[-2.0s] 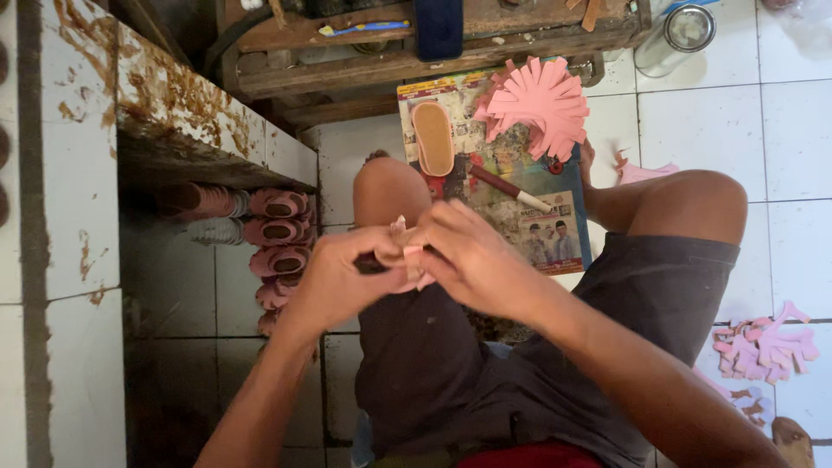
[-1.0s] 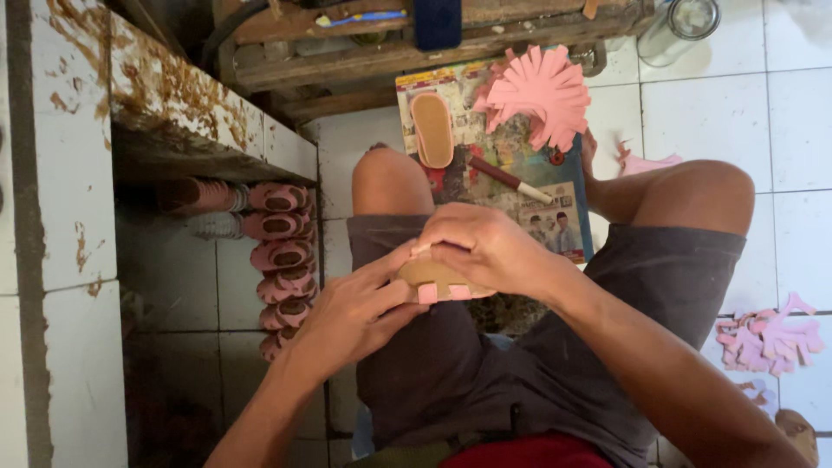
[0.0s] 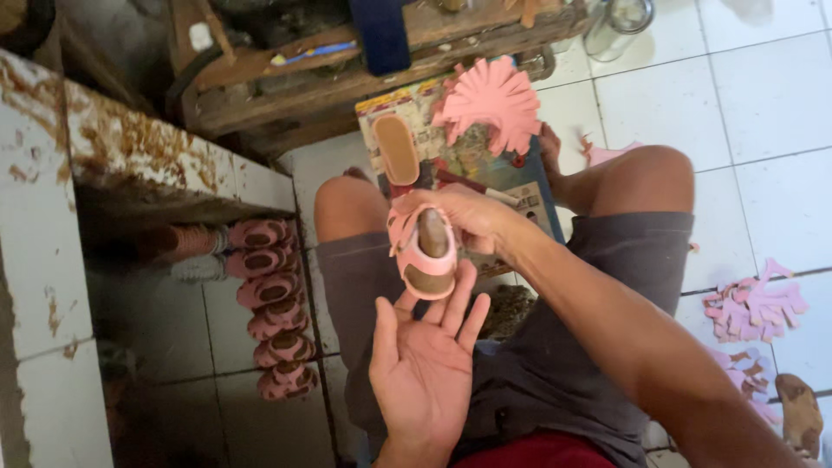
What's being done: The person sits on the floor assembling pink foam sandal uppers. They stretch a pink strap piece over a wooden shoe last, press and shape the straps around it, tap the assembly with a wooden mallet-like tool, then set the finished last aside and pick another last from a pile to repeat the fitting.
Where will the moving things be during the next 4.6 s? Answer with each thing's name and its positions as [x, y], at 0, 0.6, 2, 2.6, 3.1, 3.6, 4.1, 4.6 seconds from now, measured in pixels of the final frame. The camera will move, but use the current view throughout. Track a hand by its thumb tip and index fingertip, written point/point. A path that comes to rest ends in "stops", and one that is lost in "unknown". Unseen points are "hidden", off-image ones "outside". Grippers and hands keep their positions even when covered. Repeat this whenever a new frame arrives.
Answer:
pink sandal on a wooden last: [424, 247] [450, 269] [396, 285] [420, 245] [445, 234] [419, 221] [382, 224] [376, 254]
left hand: [377, 303]/[427, 266] [402, 298]/[464, 279] [395, 313]/[381, 302] [418, 295]/[383, 295] [438, 273]/[415, 206] [423, 265]/[386, 200] [374, 233]/[369, 194] [352, 245]/[361, 214]
right hand: [402, 200]/[397, 219] [425, 223]/[424, 209] [420, 281]/[387, 269] [497, 235]/[484, 205] [480, 263]/[455, 216] [438, 256]/[429, 206] [405, 218]/[386, 182] [402, 223]/[371, 196]

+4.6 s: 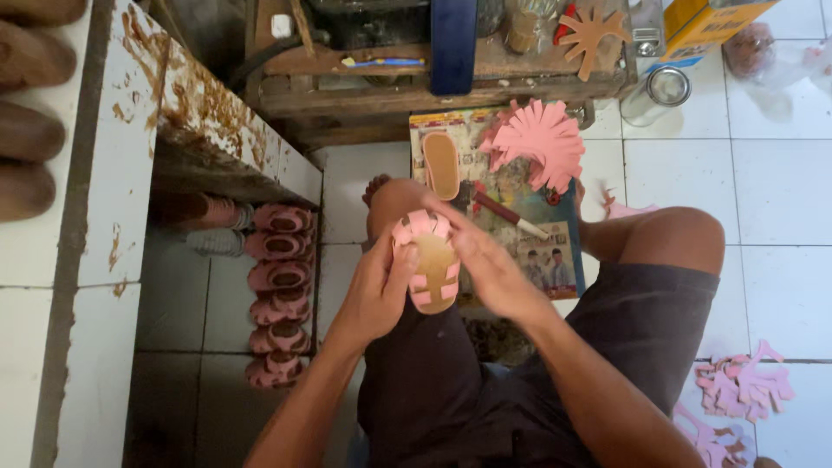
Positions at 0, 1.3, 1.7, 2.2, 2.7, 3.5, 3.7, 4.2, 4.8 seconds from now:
pink sandal on a wooden last: [428, 261] [392, 258] [402, 247] [410, 251] [413, 249] [411, 250] [417, 253] stops
dark red tube tool with white handle: [508, 216] [503, 208] [416, 285] [429, 285] [482, 257] [442, 283] [457, 278] [428, 250] [445, 264]
left hand: [409, 248]/[419, 221] [364, 227]/[385, 208] [402, 217]/[405, 202] [411, 223]/[409, 206] [412, 221]/[411, 203] [414, 226]/[411, 207] [416, 230]/[411, 208] [408, 225]/[412, 208] [405, 227]/[408, 211]
right hand: [460, 237]/[431, 206] [497, 215]/[501, 207] [443, 301]/[429, 274] [456, 295]/[444, 272] [508, 263]/[479, 251] [459, 291]/[451, 264] [475, 288]/[470, 261] [455, 271]/[452, 243] [458, 276]/[454, 249]

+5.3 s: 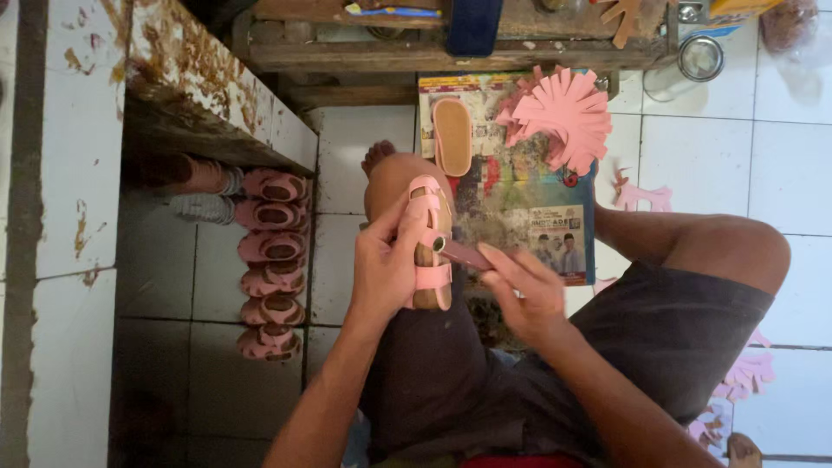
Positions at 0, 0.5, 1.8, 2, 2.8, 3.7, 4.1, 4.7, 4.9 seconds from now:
pink sandal on a wooden last: [428, 243] [420, 242] [419, 261] [422, 263] [423, 223] [435, 231] [425, 241] [444, 264] [429, 264]
dark red tube tool with white handle: [468, 256] [464, 242] [453, 239] [488, 244] [475, 232] [465, 243] [473, 232] [451, 275] [485, 246]
left hand: [415, 209]/[419, 189] [398, 210]/[419, 202] [447, 278]/[452, 222] [445, 280]/[452, 223] [448, 266]/[453, 181] [454, 269]/[456, 199] [455, 266]/[453, 197] [456, 283]/[462, 213] [448, 286]/[454, 220]
right hand: [484, 270]/[484, 240] [480, 256]/[476, 227] [479, 255]/[470, 227] [501, 253]/[497, 224] [492, 248]/[489, 219] [484, 253]/[482, 227] [484, 246]/[479, 221] [484, 278]/[483, 251] [496, 257]/[492, 226]

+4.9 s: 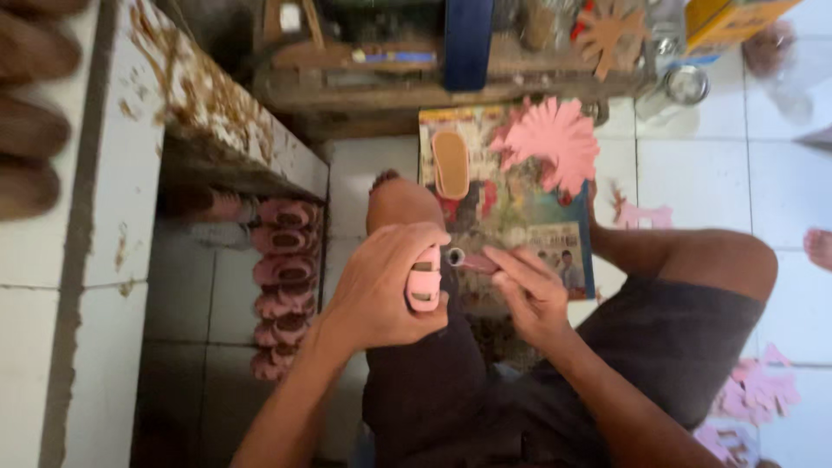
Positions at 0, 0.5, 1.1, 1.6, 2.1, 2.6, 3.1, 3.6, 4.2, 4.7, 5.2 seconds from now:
pink sandal on a wooden last: [424, 277] [442, 291] [436, 275] [490, 281] [457, 263] [451, 261] [452, 265] [430, 260] [408, 241] [417, 237] [418, 246]
dark red tube tool with white handle: [478, 263] [462, 286] [497, 252] [519, 214] [487, 297] [506, 301] [517, 308] [524, 266] [473, 259] [453, 286] [451, 261]
left hand: [443, 298]/[444, 236] [452, 305]/[459, 247] [459, 296]/[464, 233] [463, 242]/[463, 206] [445, 231]/[451, 228] [439, 226]/[449, 221] [445, 226]/[455, 230] [412, 237]/[411, 202] [407, 214]/[381, 189] [417, 213]/[390, 185] [414, 212]/[396, 186]
right hand: [489, 272]/[484, 244] [487, 293]/[484, 264] [501, 265]/[488, 247] [529, 248]/[533, 219] [503, 302]/[505, 276] [516, 305]/[514, 280] [531, 307]/[534, 278] [541, 286]/[537, 261] [489, 269]/[479, 245] [481, 289]/[474, 266] [477, 275]/[470, 250]

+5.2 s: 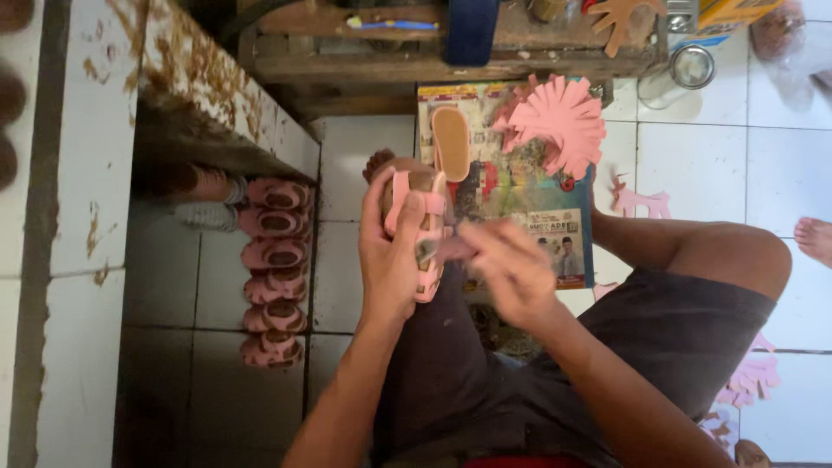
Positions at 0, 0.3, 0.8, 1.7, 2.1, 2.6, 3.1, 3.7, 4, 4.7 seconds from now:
pink sandal on a wooden last: [417, 231] [416, 234] [425, 233] [423, 239] [424, 240] [420, 238] [419, 237] [477, 274] [476, 269] [243, 295]
dark red tube tool with white handle: [452, 248] [478, 233] [443, 258] [442, 219] [449, 223] [479, 218] [476, 233] [579, 277] [555, 332] [555, 227]
left hand: [414, 196]/[395, 166] [413, 207]/[396, 178] [422, 199]/[403, 168] [423, 210]/[406, 175] [421, 210]/[403, 177] [419, 211]/[403, 178] [421, 213]/[401, 179] [374, 245]/[436, 206] [450, 265]/[434, 211] [219, 289]/[218, 287]
right hand: [479, 264]/[474, 237] [495, 241]/[485, 216] [479, 264]/[472, 237] [473, 234]/[468, 208] [478, 235]/[474, 210] [496, 229]/[493, 203] [495, 245]/[491, 218] [507, 309]/[520, 278] [525, 294]/[546, 265] [531, 241]/[528, 231]

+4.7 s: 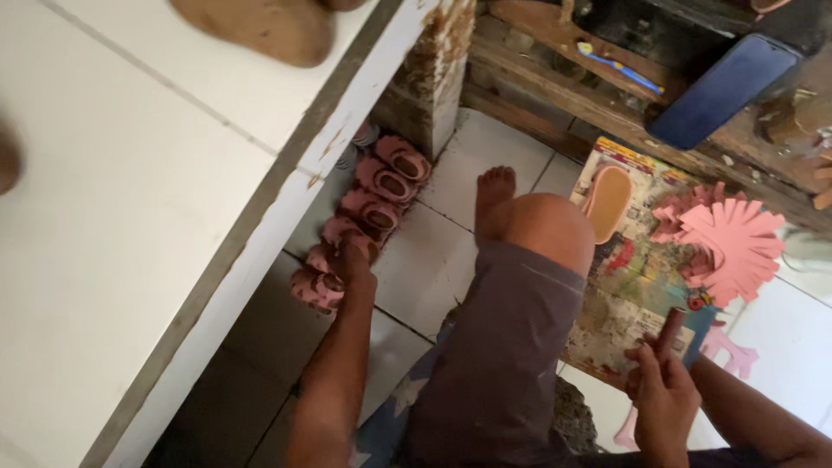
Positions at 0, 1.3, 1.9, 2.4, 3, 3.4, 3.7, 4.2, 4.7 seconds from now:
pink sandal on a wooden last: [348, 242] [367, 245] [367, 245] hidden hidden hidden hidden hidden hidden
dark red tube tool with white handle: [666, 341] [637, 273] [673, 293] stops
brown wooden shoe last: [260, 23] [260, 23] outside [529, 190] [590, 280] [579, 296] stops
brown wooden shoe last: outside outside outside [582, 214] [634, 297] [631, 307] [644, 306] stops
tan and pink insole: [607, 203] [607, 203] [607, 203] [607, 203] [607, 203] [616, 207] [625, 212] [701, 201] outside
left hand: [330, 224]/[325, 220] outside outside [542, 263]/[521, 229] [652, 307]/[623, 295] [675, 199]/[667, 156] [680, 194]/[684, 153] [793, 134]/[767, 104] outside
right hand: [646, 346]/[643, 332] [652, 276]/[695, 264] [684, 288]/[709, 268] [680, 325]/[653, 286] [666, 284]/[648, 273] [648, 291]/[680, 283] [670, 280]/[702, 266] [717, 206]/[693, 203] outside

